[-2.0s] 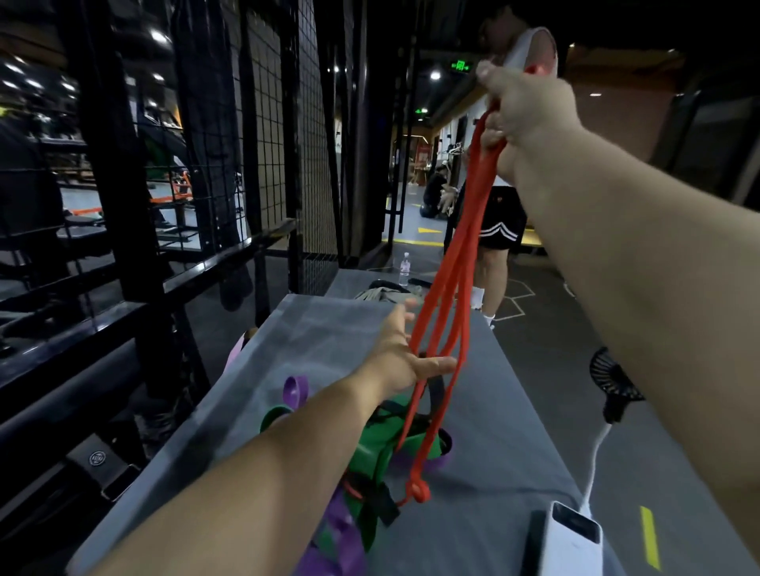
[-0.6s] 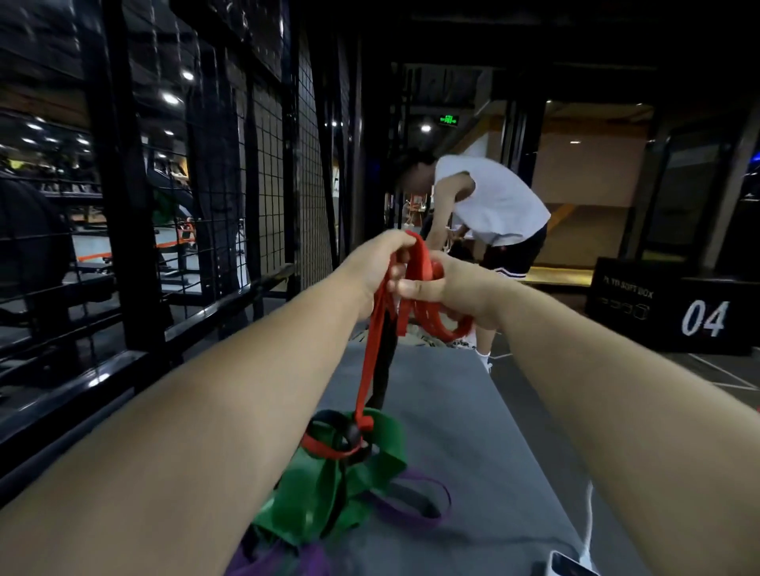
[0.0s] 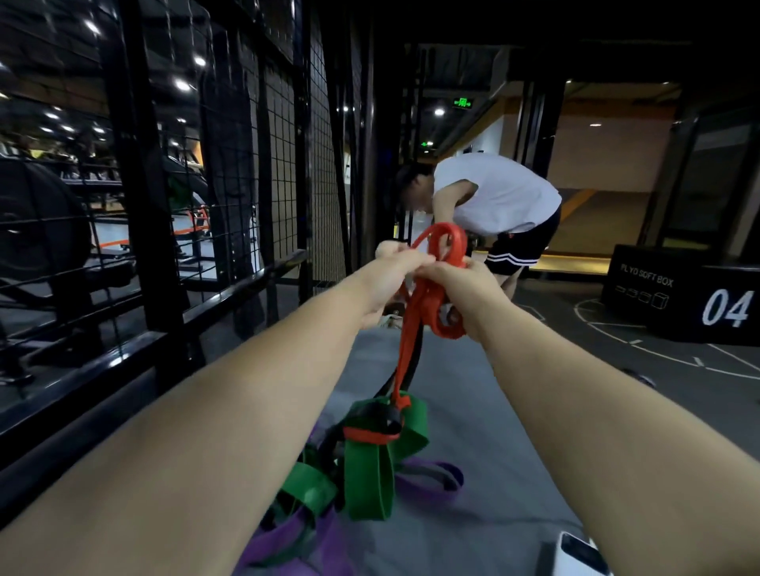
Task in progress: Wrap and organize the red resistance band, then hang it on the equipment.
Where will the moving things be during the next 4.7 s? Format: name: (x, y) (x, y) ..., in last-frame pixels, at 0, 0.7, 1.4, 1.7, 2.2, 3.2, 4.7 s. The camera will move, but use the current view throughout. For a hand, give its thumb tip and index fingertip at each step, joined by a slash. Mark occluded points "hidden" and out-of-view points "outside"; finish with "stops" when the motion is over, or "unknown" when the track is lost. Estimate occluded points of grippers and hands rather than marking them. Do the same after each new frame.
red resistance band: (432, 291) (487, 314) (419, 465) (431, 463) (427, 497) (525, 575) (586, 571)
black resistance band: (386, 398) (399, 403) (399, 471) (380, 441) (380, 441) (395, 474) (388, 461)
green resistance band: (362, 463) (356, 456) (323, 509) stops
left hand: (442, 259)/(425, 264) (355, 394)/(343, 389) (392, 432)/(386, 427) (390, 470)/(399, 462) (376, 550)/(352, 557) (362, 526)/(362, 529) (360, 486)/(358, 509)
right hand: (417, 272)/(421, 272) (483, 300)/(489, 293) (384, 455)/(404, 439) (401, 463)/(420, 465) (410, 494)/(425, 497) (515, 536)/(518, 536) outside/(568, 529)

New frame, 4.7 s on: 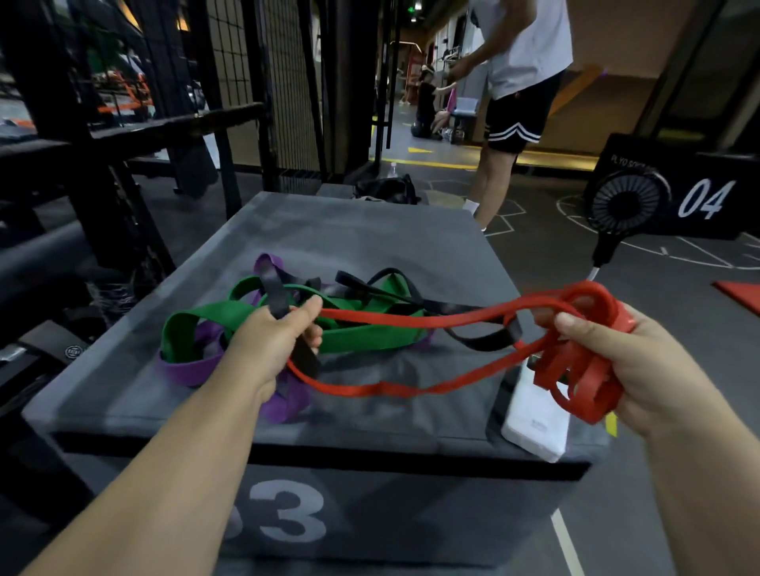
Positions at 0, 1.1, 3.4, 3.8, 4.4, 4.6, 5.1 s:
red resistance band: (564, 344) (524, 433) (574, 414) (458, 435) (497, 431) (465, 450) (472, 458)
black resistance band: (356, 303) (381, 325) (357, 349) (356, 350) (354, 324) stops
left hand: (319, 300)/(317, 319) (493, 395)/(464, 356) (356, 309)/(363, 319) (363, 316)/(377, 317) (388, 349)/(385, 360) (405, 364)/(405, 374) (429, 383)/(424, 382)
right hand: (566, 340)/(549, 310) (513, 422)/(492, 414) (719, 236)/(677, 297) (596, 285)/(579, 326) (674, 271)/(639, 293) (493, 310)/(503, 326) (421, 391)/(444, 409)

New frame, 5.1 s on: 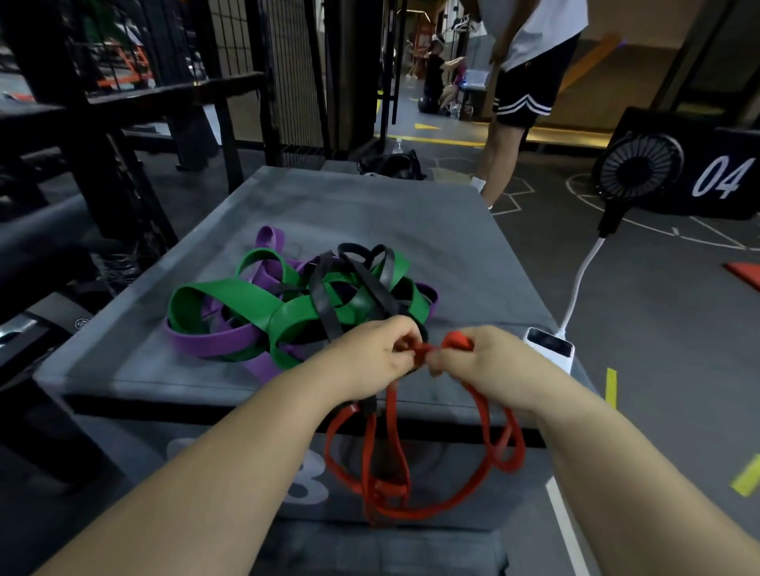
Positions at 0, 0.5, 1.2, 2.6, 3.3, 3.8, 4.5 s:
red resistance band: (469, 422) (528, 393) (483, 349) (541, 318) (438, 390) (529, 326) (434, 393)
left hand: (429, 350)/(424, 350) (404, 341)/(397, 355) (419, 347)/(410, 351) (399, 348)/(391, 358) (411, 340)/(425, 342) (397, 346)/(399, 351) (402, 346)/(414, 341)
right hand: (420, 357)/(442, 374) (556, 243)/(558, 278) (478, 292)/(496, 276) (581, 242)/(620, 238) (400, 317)/(413, 319) (563, 236)/(564, 243) (418, 406)/(404, 315)

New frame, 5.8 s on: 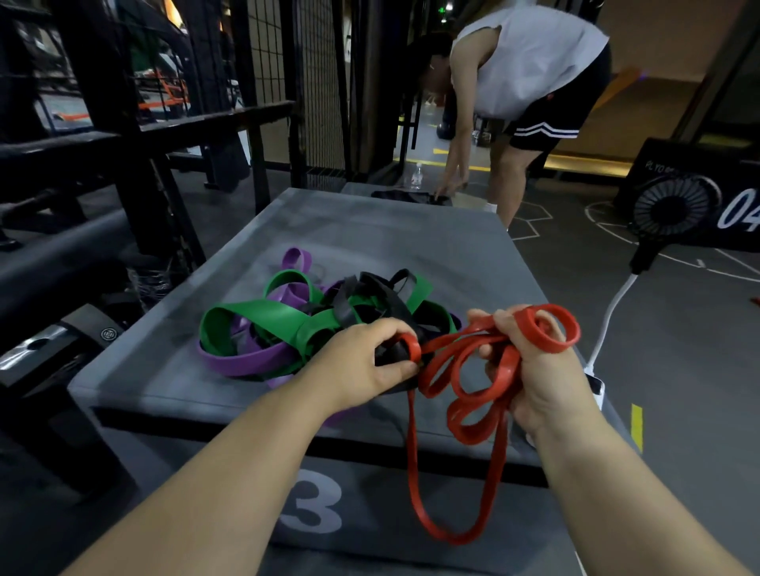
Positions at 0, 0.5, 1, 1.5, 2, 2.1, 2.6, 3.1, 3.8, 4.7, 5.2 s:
red resistance band: (481, 380) (468, 397) (460, 404) (475, 393) (481, 392) (474, 367) (455, 95) (423, 120) outside (549, 4) (558, 46)
black resistance band: (380, 309) (385, 308) (396, 313) (388, 327) (389, 317) (395, 306) (390, 36) (372, 119) (430, 44) (443, 95) (447, 118)
green resistance band: (303, 324) (303, 324) (303, 324) (303, 324) (303, 324) (294, 311) (355, 217) (402, 225) (425, 203) (446, 257) (430, 255)
purple resistance band: (258, 347) (258, 347) (258, 347) (258, 347) (258, 347) (269, 333) (315, 189) (304, 207) (347, 147) (389, 247) (389, 247)
left hand: (419, 367)/(421, 343) (403, 360)/(401, 331) (420, 361)/(386, 352) (375, 349)/(405, 343) (402, 375)/(409, 331) (386, 326)/(404, 296) outside (405, 10)/(404, 5) (451, 27)/(450, 54) (340, 187)/(344, 208) (363, 180)/(361, 184)
right hand: (493, 315)/(500, 326) (437, 356)/(459, 347) (440, 375)/(433, 368) (444, 344)/(448, 342) (455, 330)/(462, 331) (452, 308)/(457, 312) (426, 28)/(435, 39) (400, 30)/(410, 19) outside outside outside

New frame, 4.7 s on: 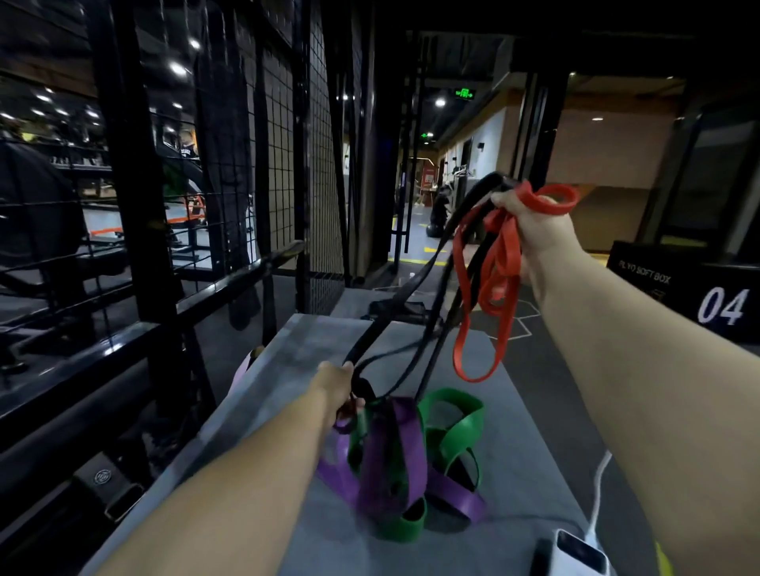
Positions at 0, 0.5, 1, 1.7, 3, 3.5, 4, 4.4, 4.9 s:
red resistance band: (499, 267) (510, 289) (505, 315) (505, 319) (530, 294) (526, 283) (543, 252) (524, 236) (548, 231)
black resistance band: (427, 309) (432, 329) (425, 347) (422, 346) (421, 318) (422, 308) (432, 291) (459, 334) (466, 321)
green resistance band: (439, 451) (426, 453) (400, 453) (408, 452) (425, 435) (421, 440) (419, 452) (446, 456) (457, 443)
purple resistance band: (389, 461) (390, 468) (413, 487) (405, 481) (399, 472) (397, 472) (411, 473) (410, 474) (416, 477)
left hand: (345, 365)/(348, 381) (365, 365)/(363, 373) (382, 370)/(389, 382) (386, 333)/(359, 307) (369, 308)/(372, 305) (356, 334)/(361, 331) (380, 302)/(380, 308) (419, 363)/(421, 358) (443, 384)/(410, 379)
right hand: (486, 200)/(492, 202) (490, 227)/(499, 228) (485, 253)/(492, 255) (480, 259)/(483, 267) (516, 223)/(520, 229) (521, 208)/(526, 213) (540, 164)/(547, 168) (514, 152)/(517, 158) (531, 143)/(535, 153)

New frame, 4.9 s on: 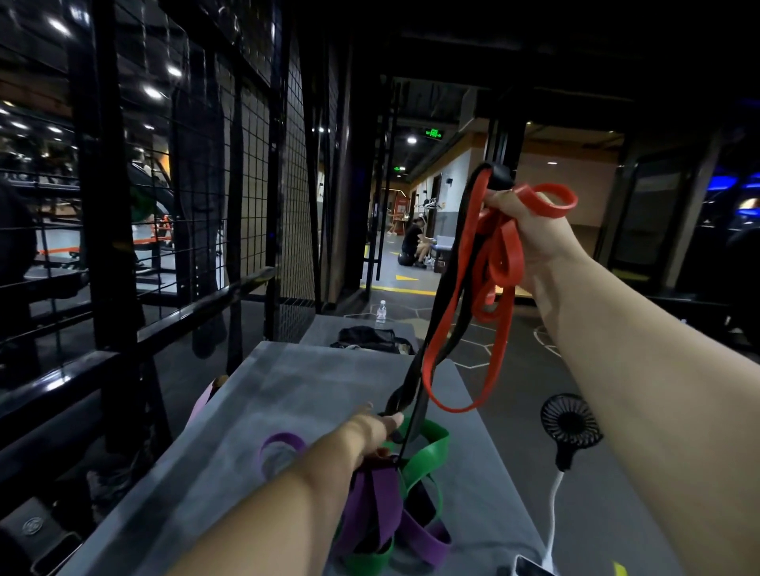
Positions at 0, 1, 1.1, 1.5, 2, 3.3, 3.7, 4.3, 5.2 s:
red resistance band: (496, 271) (482, 362) (483, 346) (492, 299) (474, 374) outside outside outside outside
black resistance band: (427, 350) (389, 371) (401, 374) (429, 362) (408, 416) (349, 564) (350, 531) (371, 547) (413, 543)
green resistance band: (418, 469) (393, 488) (387, 491) (399, 491) (392, 505) (376, 497) stops
purple resistance band: (378, 505) (367, 530) (365, 534) (368, 525) (348, 551) (304, 489) stops
left hand: (408, 411)/(377, 407) (364, 304)/(357, 322) (369, 337)/(356, 346) (388, 456)/(376, 434) (346, 520)/(311, 493) (341, 505)/(333, 508) (350, 519)/(350, 514) (348, 509)/(344, 508) outside/(386, 545)
right hand: (480, 195)/(483, 204) (450, 310)/(447, 308) (455, 291)/(458, 286) (484, 233)/(486, 230) (453, 316)/(459, 317) (345, 565)/(348, 547) unknown

